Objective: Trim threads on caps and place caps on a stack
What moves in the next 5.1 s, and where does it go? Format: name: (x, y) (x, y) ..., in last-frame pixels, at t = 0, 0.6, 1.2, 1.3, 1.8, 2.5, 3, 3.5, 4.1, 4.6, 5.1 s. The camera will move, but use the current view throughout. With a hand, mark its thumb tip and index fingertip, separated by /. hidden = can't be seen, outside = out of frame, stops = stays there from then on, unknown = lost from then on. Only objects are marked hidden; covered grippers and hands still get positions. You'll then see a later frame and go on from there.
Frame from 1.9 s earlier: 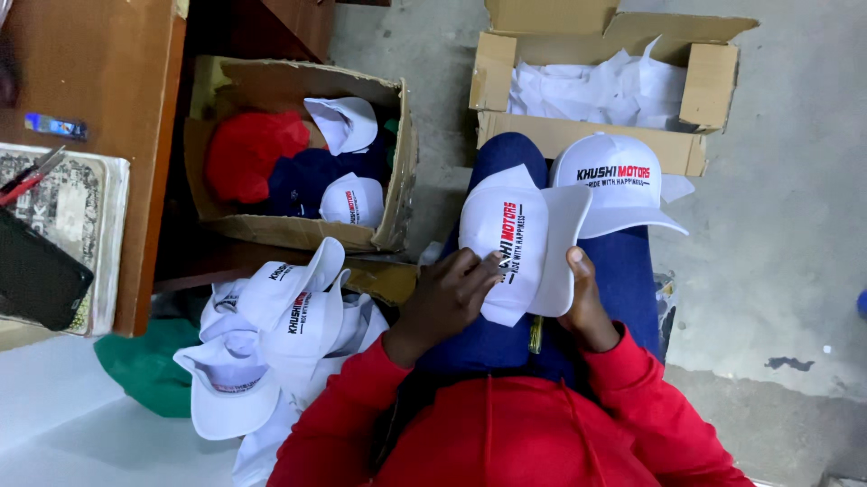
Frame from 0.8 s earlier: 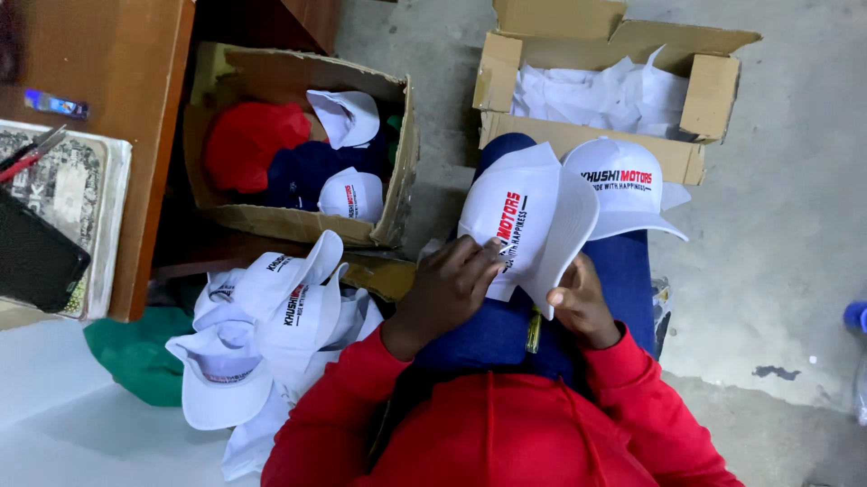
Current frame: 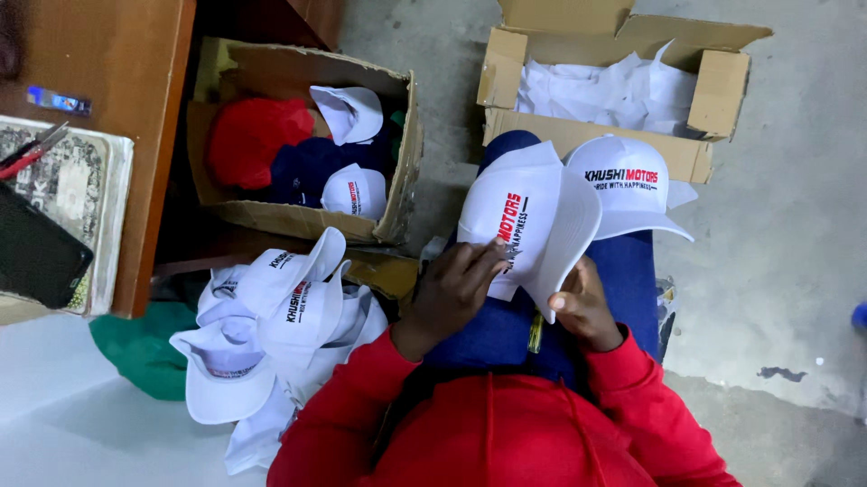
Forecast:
white embroidered cap: (530, 226) (532, 224) (535, 223) (534, 224) (525, 222) (543, 217) (491, 208) (498, 274) (534, 308) (553, 354) (565, 367)
small metal thread snips: (505, 254) (501, 259) (505, 255) (504, 254) hidden hidden hidden hidden (424, 255) (467, 308) (533, 370)
left hand: (508, 266)/(509, 250) (507, 269)/(505, 253) (511, 267)/(509, 245) (510, 267)/(508, 247) (539, 314)/(517, 241) (501, 274)/(500, 258) (414, 248)/(390, 221) (449, 296)/(445, 255) (443, 267)/(446, 241) (491, 326)/(490, 313) (522, 379)/(544, 350)
right hand: (549, 300)/(540, 251) (550, 309)/(542, 236) (552, 303)/(545, 244) (546, 305)/(539, 248) (524, 266)/(521, 241) (527, 253)/(509, 235) (610, 238)/(618, 267) (524, 271)/(544, 194) (598, 274)/(584, 239) (569, 329)/(552, 318) (572, 349)/(550, 328)

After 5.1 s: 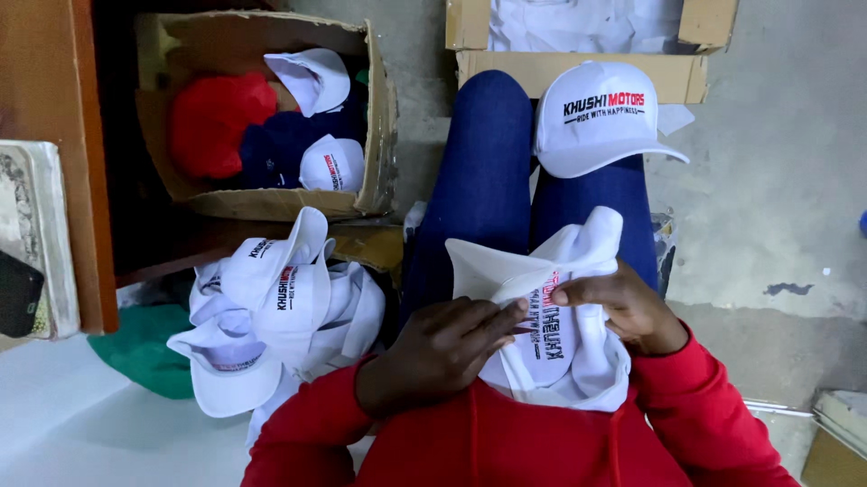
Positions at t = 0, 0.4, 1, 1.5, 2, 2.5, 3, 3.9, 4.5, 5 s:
left hand: (507, 339)/(524, 307) (506, 345)/(520, 311) (508, 350)/(518, 325) (507, 346)/(513, 329) (519, 353)/(527, 334) (503, 350)/(509, 332) (502, 347)/(505, 331) (491, 346)/(507, 330) (498, 344)/(515, 323) (501, 341)/(520, 323)
right hand: (558, 299)/(533, 280) (558, 305)/(533, 283) (568, 313)/(555, 309) (562, 322)/(541, 298) (555, 318)/(533, 298) (571, 312)/(555, 297) (570, 311)/(550, 293) (554, 318)/(533, 293) (552, 313)/(525, 290) (552, 311)/(528, 288)

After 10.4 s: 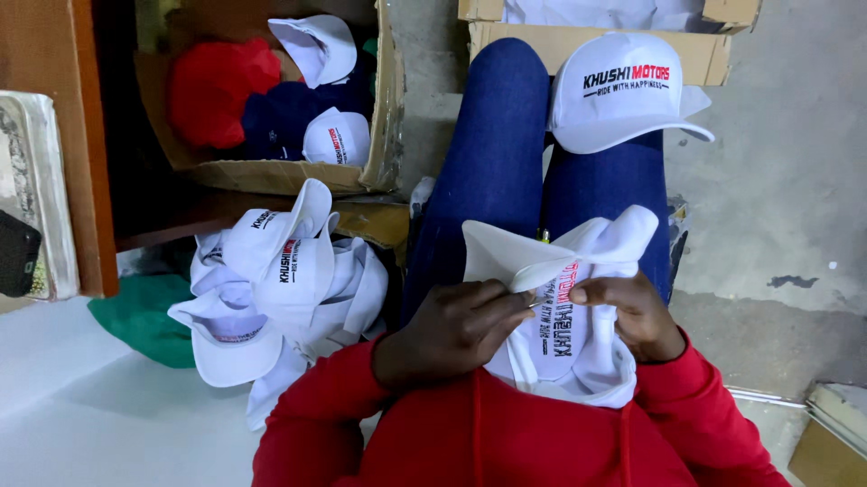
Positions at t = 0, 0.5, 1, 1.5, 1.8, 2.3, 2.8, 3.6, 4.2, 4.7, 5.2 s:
white embroidered cap: (565, 310) (532, 269) (520, 179) (540, 187) (563, 184) (550, 183) (548, 186) (544, 182) (546, 178) (558, 147) (548, 137)
small metal thread snips: (530, 304) (542, 306) (554, 309) (509, 215) (520, 220) (526, 229) (529, 227) (521, 222) (521, 216) (527, 201) (530, 184)
left hand: (527, 315)/(537, 301) (480, 260)/(476, 209) (532, 300)/(551, 271) (506, 224)/(526, 179) (524, 225)/(535, 166) (522, 242)/(527, 205) (525, 243)/(532, 203) (514, 234)/(526, 202) (521, 230)/(533, 189) (525, 211)/(536, 173) (530, 195)/(536, 159)
right hand: (570, 296)/(554, 283) (556, 248)/(544, 205) (618, 306)/(539, 233) (618, 234)/(575, 192) (628, 214)/(593, 153) (635, 219)/(577, 178) (634, 225)/(575, 183) (631, 220)/(578, 175) (639, 213)/(580, 165) (633, 215)/(602, 149) (634, 187)/(591, 128)

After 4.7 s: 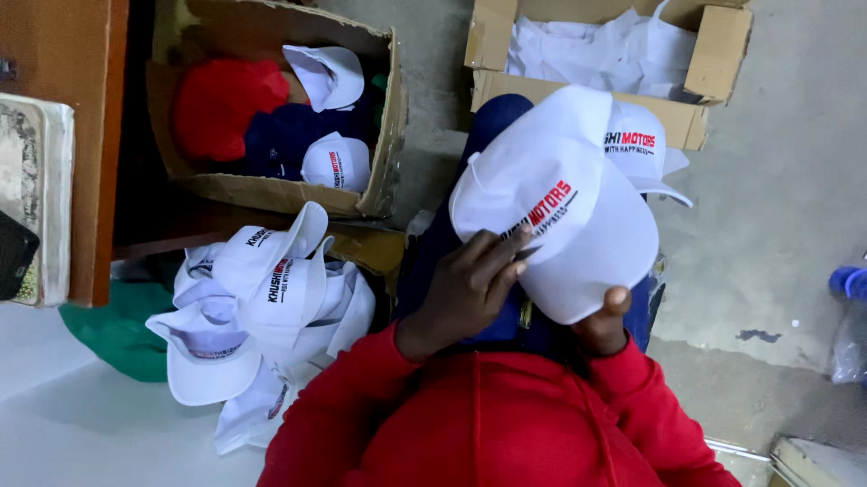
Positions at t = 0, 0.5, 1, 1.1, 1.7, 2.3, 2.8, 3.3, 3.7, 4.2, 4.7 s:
white embroidered cap: (555, 206) (546, 195) (547, 196) (549, 195) (549, 191) (552, 192) (552, 193) (553, 192) (554, 191) (591, 213) (543, 208)
small metal thread snips: (524, 253) (527, 236) (531, 235) (533, 233) (529, 230) (534, 233) (533, 234) (535, 233) (531, 234) (533, 236) (435, 197)
left hand: (523, 262)/(535, 229) (526, 247)/(534, 214) (528, 248)/(533, 214) (531, 247)/(537, 212) (530, 241)/(537, 206) (534, 245)/(539, 212) (531, 247)/(535, 213) (535, 247)/(539, 212) (532, 245)/(534, 213) (532, 250)/(540, 213) (455, 194)/(473, 172)
right hand: (621, 276)/(594, 211) (622, 250)/(585, 190) (620, 250)/(587, 192) (619, 248)/(591, 190) (619, 248)/(587, 190) (618, 249)/(586, 189) (621, 249)/(587, 191) (622, 247)/(586, 189) (629, 244)/(583, 189) (665, 240)/(627, 185) (641, 204)/(584, 161)

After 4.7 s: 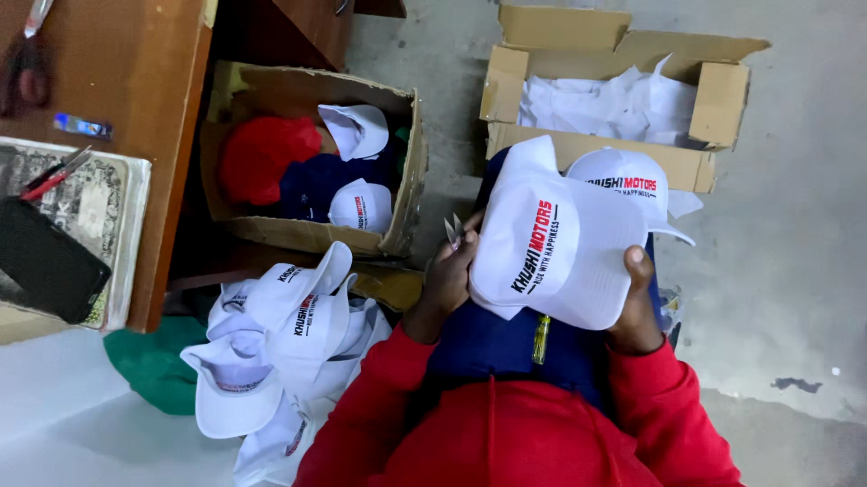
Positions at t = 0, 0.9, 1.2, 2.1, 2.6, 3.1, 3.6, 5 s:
white embroidered cap: (553, 241) (536, 246) stops
small metal thread snips: (454, 233) (490, 269) (515, 278) (518, 285) (522, 276) (521, 271) (519, 271) (513, 276)
left hand: (472, 229)/(488, 210) (498, 280)/(493, 243) (509, 289)/(520, 261) (516, 292)/(521, 266) (520, 288)/(526, 263) (513, 284)/(524, 263) (515, 281)/(525, 261) (504, 281)/(525, 265)
right hand: (636, 234)/(588, 198) (590, 215)/(551, 208) (594, 223)/(558, 217) (591, 242)/(561, 225) (594, 243)/(567, 220) (586, 250)/(543, 223) (577, 249)/(538, 226) (583, 260)/(540, 231)

